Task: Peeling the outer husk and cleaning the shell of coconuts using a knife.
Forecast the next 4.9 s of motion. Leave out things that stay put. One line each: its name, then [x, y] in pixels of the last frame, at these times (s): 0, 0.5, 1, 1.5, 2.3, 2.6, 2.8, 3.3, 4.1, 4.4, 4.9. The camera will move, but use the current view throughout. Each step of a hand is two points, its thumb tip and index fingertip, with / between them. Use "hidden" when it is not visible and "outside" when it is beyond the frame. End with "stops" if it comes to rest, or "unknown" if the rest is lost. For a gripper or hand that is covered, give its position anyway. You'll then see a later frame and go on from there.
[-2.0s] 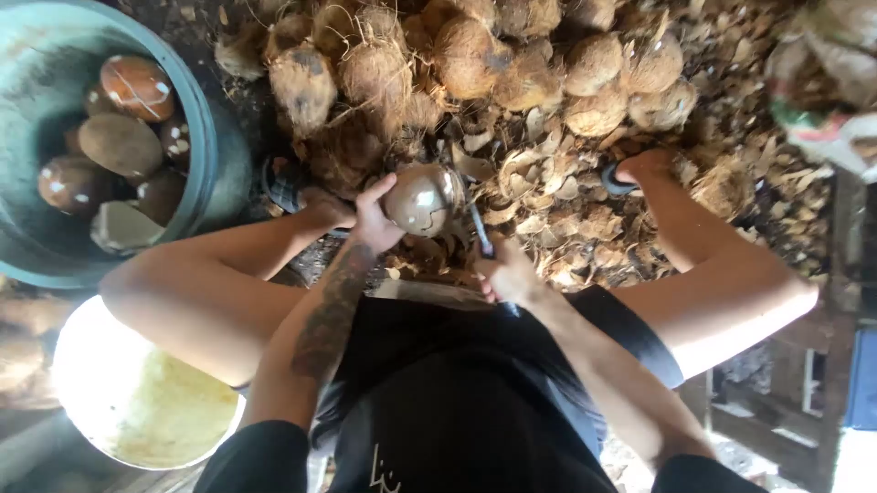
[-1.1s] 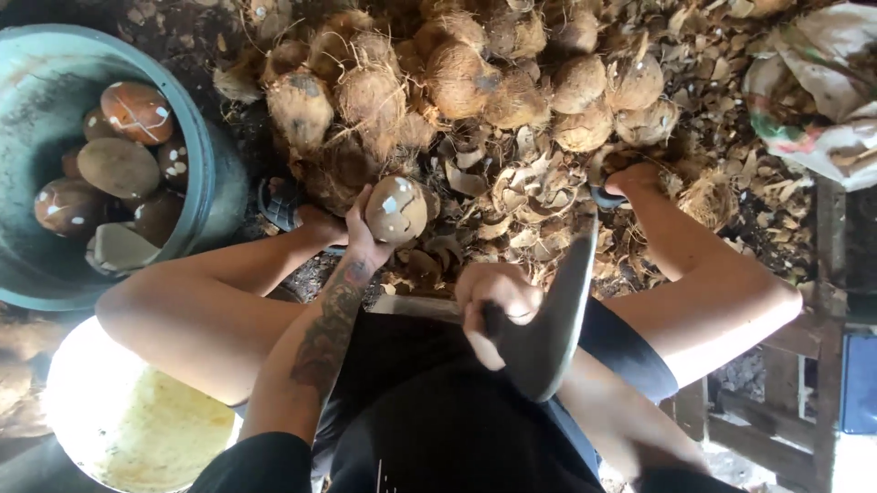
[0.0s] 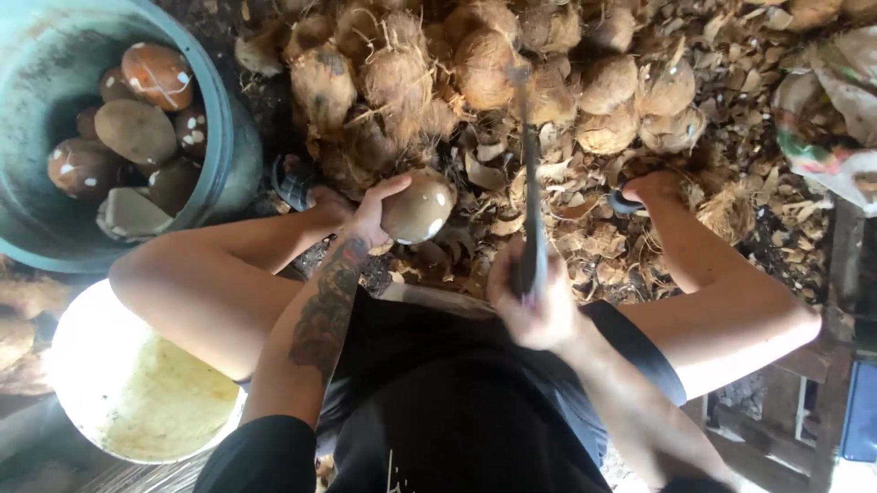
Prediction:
curved knife with purple handle: [532, 219] [476, 239] [469, 237] [597, 340] [451, 235] [514, 223] [539, 282] [532, 278] [455, 241] [466, 234] [444, 244]
smooth brown coconut with white spots: [417, 205] [415, 196] [416, 196] [417, 194] [405, 189] [409, 197] [407, 201] [404, 184] [408, 192] [412, 179] [402, 181]
left hand: [409, 180]/[419, 180] [393, 168]/[407, 169] [385, 170]/[412, 168] [382, 164]/[411, 170] [373, 160]/[395, 163] [378, 159]/[402, 162] [379, 165]/[400, 170] [375, 153]/[395, 156] [386, 167]/[395, 164] [377, 158]/[394, 151] [370, 156]/[392, 155]
right hand: [497, 282]/[493, 265] [475, 306]/[467, 298] [468, 289]/[473, 296] [487, 329]/[500, 329] [454, 283]/[455, 267] [482, 272]/[483, 257] [472, 282]/[473, 235] [474, 300]/[469, 305] [455, 285]/[452, 272] [463, 278]/[463, 271] [461, 278]/[457, 269]

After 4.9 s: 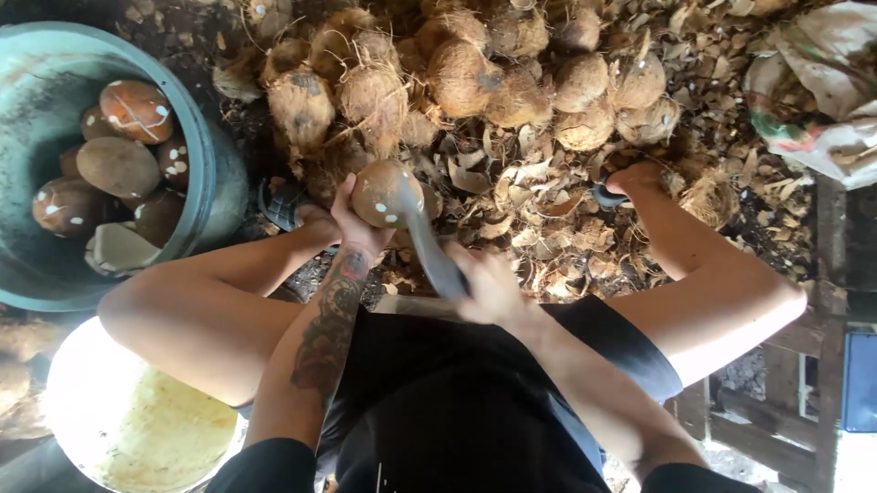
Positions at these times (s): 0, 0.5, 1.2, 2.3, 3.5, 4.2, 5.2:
curved knife with purple handle: [432, 253] [441, 234] [437, 242] [468, 221] [448, 209] [448, 234] [490, 187]
smooth brown coconut with white spots: [386, 194] [392, 203] [420, 219] [412, 215] [413, 213] [429, 222] [412, 217]
left hand: [353, 172]/[374, 169] [361, 173]/[384, 171] [403, 182]/[411, 194] [383, 178]/[417, 166] [392, 183]/[412, 185] [415, 189]/[428, 195] [389, 187]/[403, 182]
right hand: [451, 285]/[447, 277] [454, 278]/[451, 266] [471, 277]/[465, 262] [484, 265]/[483, 263] [461, 258]/[463, 249] [465, 271]/[465, 253] [480, 237]/[495, 212]

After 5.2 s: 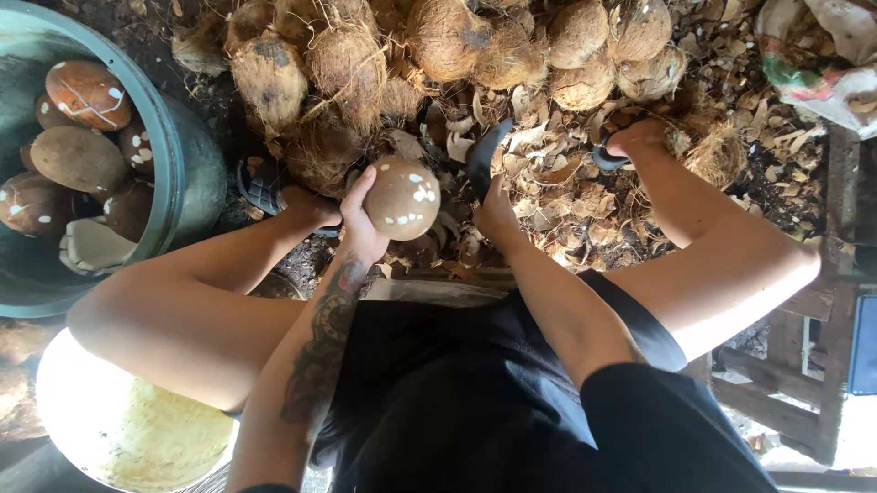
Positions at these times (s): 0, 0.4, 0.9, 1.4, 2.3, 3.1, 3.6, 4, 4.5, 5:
curved knife with purple handle: [484, 157] [488, 158] [479, 218] [479, 218] [479, 218] [489, 171] [604, 172] [621, 136] [543, 152] [567, 156]
smooth brown coconut with white spots: [401, 199] [395, 195] [227, 116] [106, 168] [116, 173] stops
fibrous husked coconut: [445, 38] [445, 38] [445, 38] [445, 38] [445, 38] [445, 38] [445, 38] [443, 44] [387, 144] [383, 170]
left hand: [374, 169]/[389, 161] [371, 164]/[384, 166] [147, 118]/[189, 90] [11, 240]/[69, 240] [134, 127]/[143, 108] [355, 221]/[344, 216] [419, 116]/[407, 66] [468, 69]/[417, 15] [324, 94]/[379, 87] [373, 159]/[348, 130]
right hand: [476, 211]/[491, 184] [468, 201]/[483, 197] [218, 163]/[227, 71] [151, 189]/[73, 162] [374, 105]/[373, 91] [486, 223]/[499, 215] [579, 168]/[574, 165] [596, 189]/[596, 206] [516, 220]/[515, 232] [491, 264]/[489, 268]

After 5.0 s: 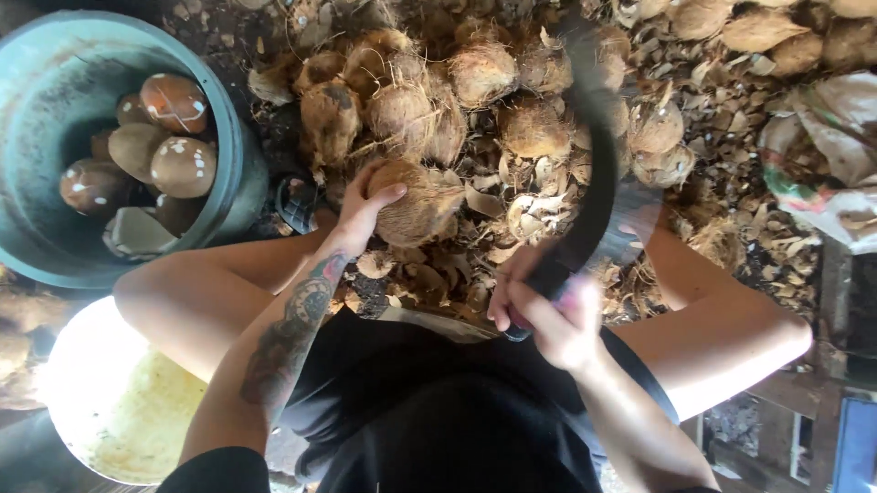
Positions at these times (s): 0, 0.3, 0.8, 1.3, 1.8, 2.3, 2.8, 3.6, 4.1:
curved knife with purple handle: [592, 205] [477, 274] [592, 369] [693, 345] [530, 241] [473, 247] [486, 187] [473, 202] [473, 202]
fibrous husked coconut: [412, 203] [402, 212] [407, 217] [396, 211] [404, 211] [406, 218] [397, 207] [435, 238] [411, 243]
left hand: [412, 189]/[393, 161] [400, 189]/[384, 179] [397, 187]/[381, 182] [379, 172]/[362, 178] [391, 193]/[377, 183] [378, 182]/[396, 185] [366, 180]/[396, 179] [424, 199]/[425, 185] [410, 207]/[438, 204]
right hand: [511, 289]/[510, 291] [467, 278]/[462, 277] [464, 290]/[473, 295] [480, 304]/[483, 300] [471, 317]/[473, 315] [479, 292]/[482, 298] [479, 241]/[497, 240] [491, 173]/[450, 218] [532, 139]/[489, 203]

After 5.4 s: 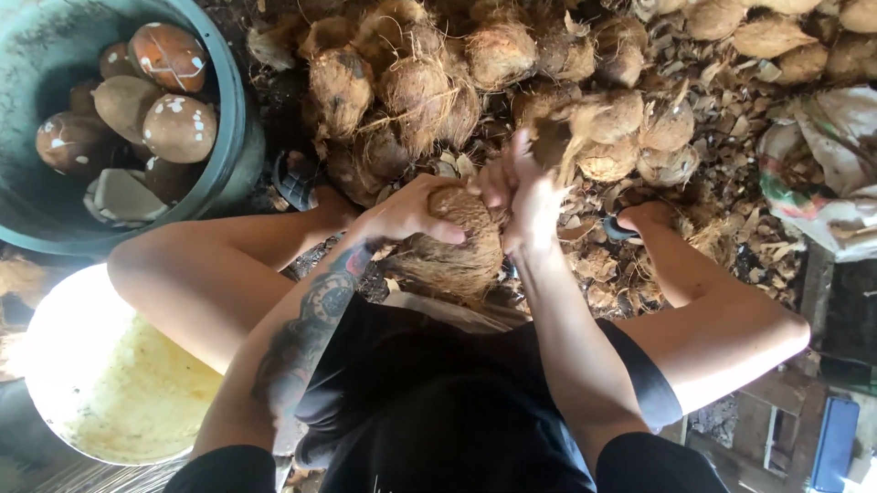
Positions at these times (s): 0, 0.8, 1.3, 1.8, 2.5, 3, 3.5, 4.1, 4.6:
fibrous husked coconut: [455, 240] [444, 212] [441, 237] [499, 209] [523, 202] [484, 214] [522, 214] [438, 189] [404, 148]
bunch of coconut husk fibre: [562, 134] [737, 76] [541, 156] [665, 58] [632, 102] [594, 131] [719, 158] [764, 206] [695, 222]
left hand: [470, 247]/[476, 221] [424, 174]/[448, 176] [445, 185]/[459, 204] [503, 214]/[527, 160] [531, 211]/[523, 152] [500, 220]/[501, 177] [513, 230]/[525, 167] [413, 160]/[444, 152] [365, 123]/[419, 113]
right hand: [518, 146]/[514, 180] [693, 139]/[665, 110] [498, 183]/[489, 212] [650, 46]/[615, 126] [675, 84]/[627, 94] [524, 173]/[546, 180] [686, 156]/[686, 148] [739, 215]/[810, 213] [653, 213]/[664, 203]

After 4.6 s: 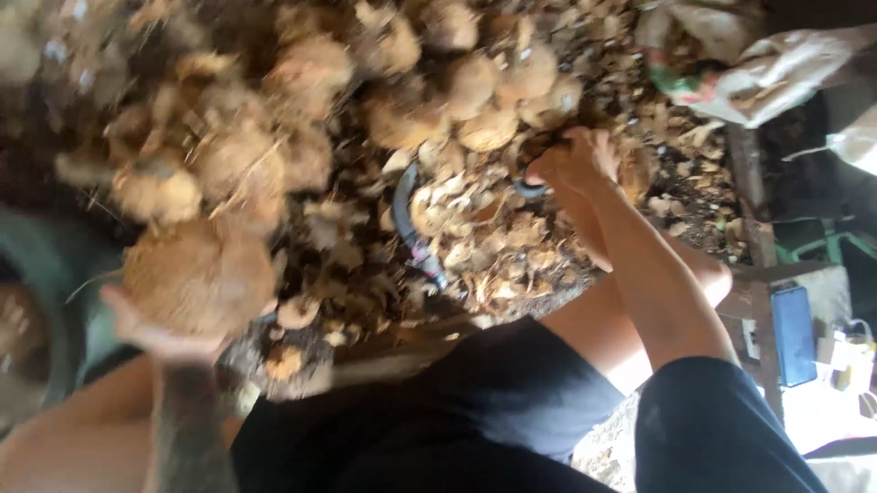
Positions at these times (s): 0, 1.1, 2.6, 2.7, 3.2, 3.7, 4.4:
curved knife with purple handle: [408, 223] [460, 246] [366, 309] [360, 288] [337, 291] [387, 281] [382, 298]
fibrous husked coconut: [199, 278] [272, 285] [288, 270] [298, 269] [288, 264] [280, 288] [259, 285]
bunch of coconut husk fibre: [603, 148] [582, 198] stops
left hand: [114, 295]/[208, 222] [194, 273]/[253, 236] [241, 264]/[282, 244] [252, 261]/[280, 243] [238, 252]/[255, 235] [193, 272]/[259, 229] [172, 284]/[233, 232]
right hand: [557, 159]/[565, 143] [404, 313]/[397, 317] [395, 355]/[403, 348] [391, 350]/[405, 342] [361, 403]/[357, 403] [404, 333]/[404, 339] [397, 353]/[401, 367]

